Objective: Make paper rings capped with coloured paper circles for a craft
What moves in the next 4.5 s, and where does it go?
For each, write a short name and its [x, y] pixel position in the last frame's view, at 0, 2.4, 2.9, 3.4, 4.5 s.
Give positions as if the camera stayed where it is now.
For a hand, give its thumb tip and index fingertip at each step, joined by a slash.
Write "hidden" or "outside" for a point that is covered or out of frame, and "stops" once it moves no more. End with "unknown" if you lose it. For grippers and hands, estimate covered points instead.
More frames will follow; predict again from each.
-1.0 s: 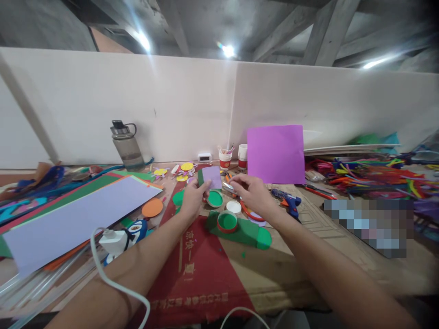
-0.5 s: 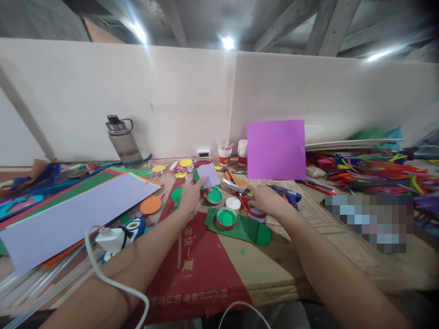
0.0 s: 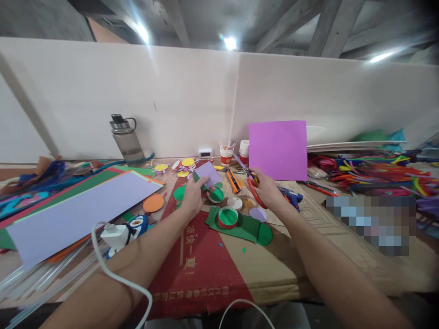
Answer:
red and yellow handled scissors: [250, 177] [240, 189] stops
stacked lilac and green paper pieces: [206, 175] [216, 171] [218, 172] stops
left hand: [212, 176]/[207, 176] [226, 167]/[219, 170] stops
right hand: [248, 181]/[246, 172] [229, 192]/[231, 194] stops

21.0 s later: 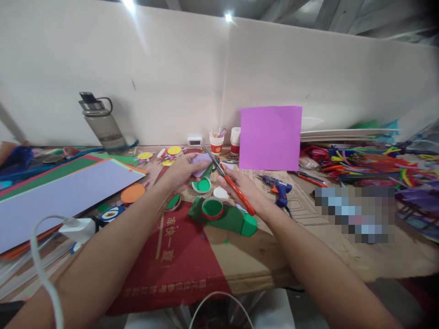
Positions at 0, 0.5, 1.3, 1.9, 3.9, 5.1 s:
red and yellow handled scissors: [226, 178] [227, 178] [240, 171] [238, 184] [248, 184] [248, 184]
stacked lilac and green paper pieces: [202, 164] [200, 163] [196, 161] [200, 161] [192, 165] [208, 167]
lilac paper offcut: hidden hidden [216, 182] [216, 182] [189, 203] hidden
right hand: [216, 181]/[224, 187] [217, 181]/[220, 184] [231, 171]/[235, 173] [240, 181]/[244, 178] [187, 206]/[193, 209] [224, 156]/[219, 160]

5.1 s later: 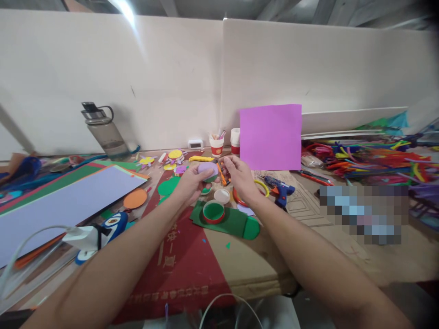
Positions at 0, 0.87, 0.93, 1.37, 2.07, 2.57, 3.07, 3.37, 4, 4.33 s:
red and yellow handled scissors: [248, 186] [239, 188] [239, 184] [233, 166] [227, 178] stops
left hand: [217, 171]/[215, 167] [212, 170]/[209, 167] [211, 169]/[209, 167] [210, 165]/[208, 163] [208, 165]/[206, 163] [209, 164]/[207, 163] [209, 165]/[208, 164] [209, 164]/[207, 164] [207, 163]/[204, 160] [208, 163]/[205, 160]
right hand: [223, 159]/[219, 163] [242, 186]/[245, 181] [243, 185]/[247, 179] [230, 177]/[226, 155] [218, 182]/[221, 184] stops

